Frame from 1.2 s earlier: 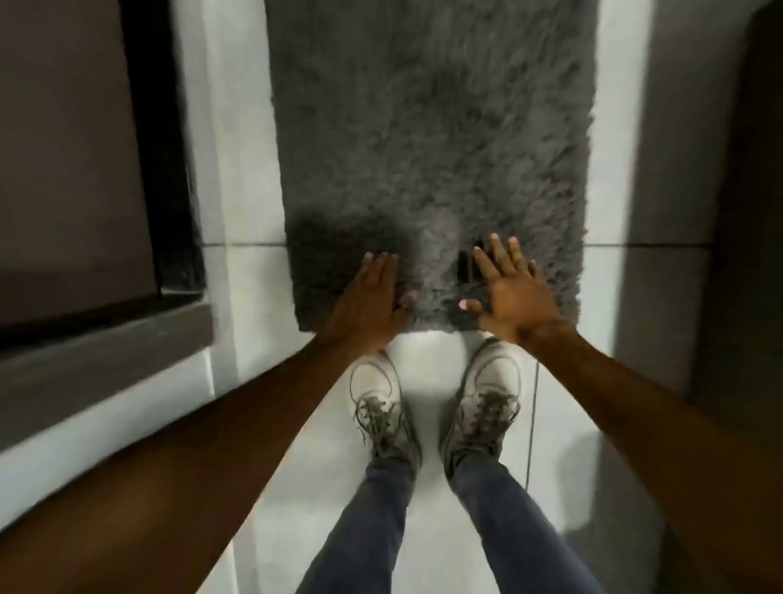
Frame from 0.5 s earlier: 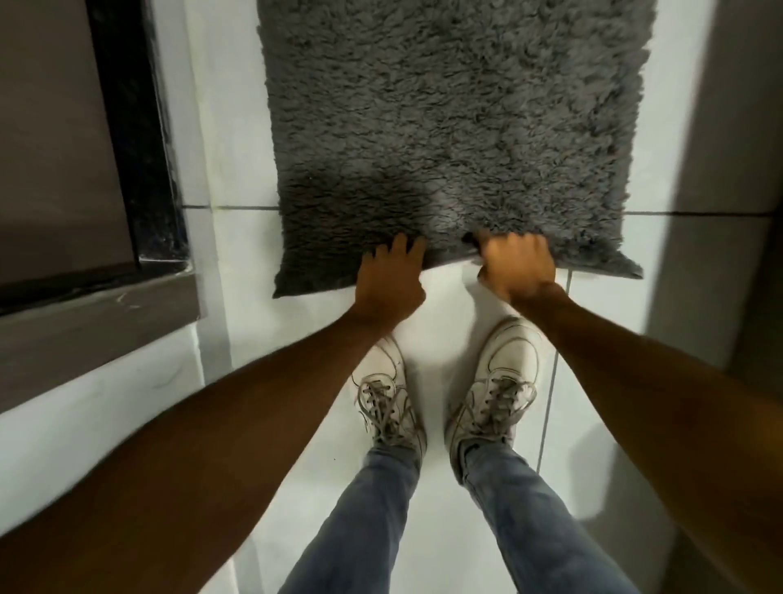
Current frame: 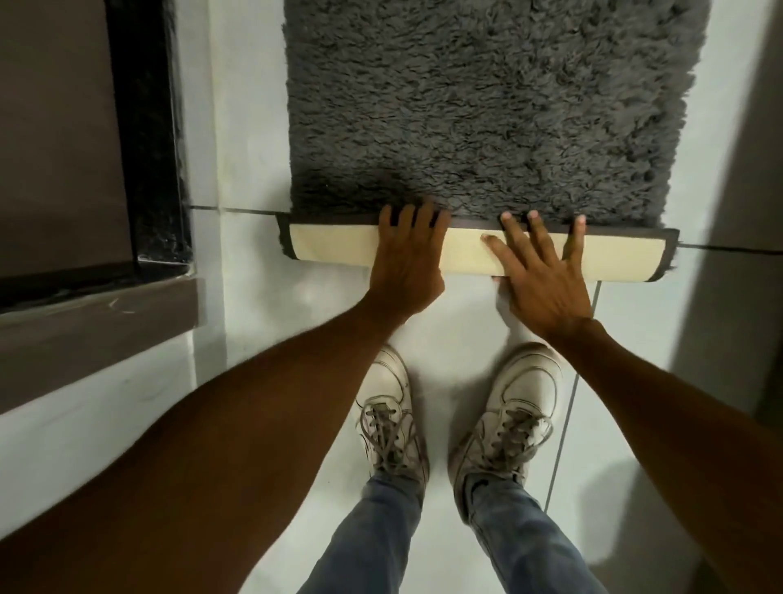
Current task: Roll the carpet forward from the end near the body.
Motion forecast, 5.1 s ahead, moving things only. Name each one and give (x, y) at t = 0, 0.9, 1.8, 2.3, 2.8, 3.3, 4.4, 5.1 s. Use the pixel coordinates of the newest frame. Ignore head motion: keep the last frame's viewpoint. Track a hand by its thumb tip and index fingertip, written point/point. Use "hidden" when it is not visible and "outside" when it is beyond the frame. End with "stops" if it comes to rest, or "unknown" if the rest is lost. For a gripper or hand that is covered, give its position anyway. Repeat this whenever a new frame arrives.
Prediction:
gray shaggy carpet with cream backing: (483, 135) (486, 149) (493, 85) (494, 120) (494, 175) (499, 121) (493, 203) (510, 152)
left hand: (424, 268)/(435, 222) (425, 249)/(416, 216) (444, 222)/(435, 150) (461, 291)/(445, 229) (464, 277)/(467, 232) (476, 250)/(454, 177) (477, 299)/(472, 219) (469, 225)/(512, 120)
right hand: (503, 281)/(496, 237) (515, 264)/(534, 230) (500, 213)/(500, 147) (498, 281)/(494, 251) (495, 334)/(503, 277) (507, 242)/(511, 164) (520, 285)/(509, 227) (535, 225)/(575, 116)

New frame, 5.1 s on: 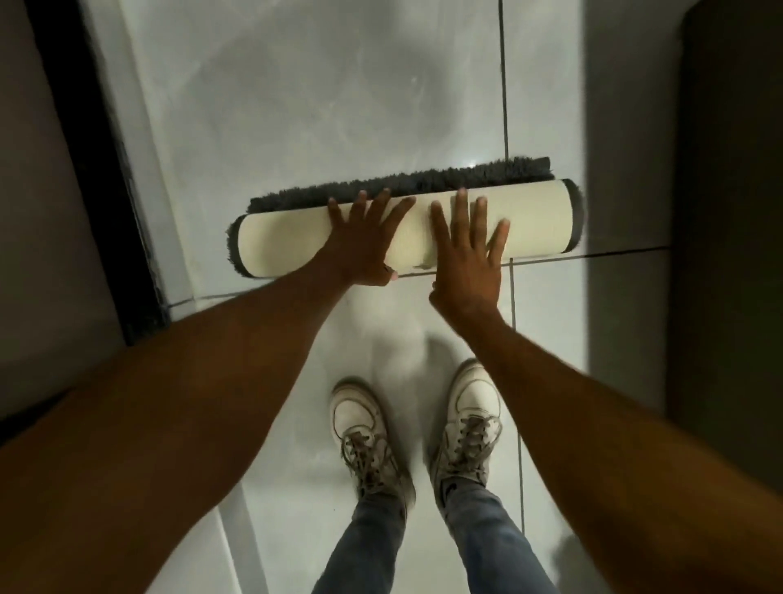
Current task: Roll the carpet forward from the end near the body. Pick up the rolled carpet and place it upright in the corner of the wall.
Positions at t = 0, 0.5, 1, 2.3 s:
gray shaggy carpet with cream backing: (406, 224) (418, 212) (410, 180) hidden
left hand: (391, 282)/(404, 199) (382, 251)/(398, 182) (364, 235)/(376, 170) outside
right hand: (437, 275)/(441, 197) (413, 212)/(431, 227) (388, 185)/(408, 192) unknown

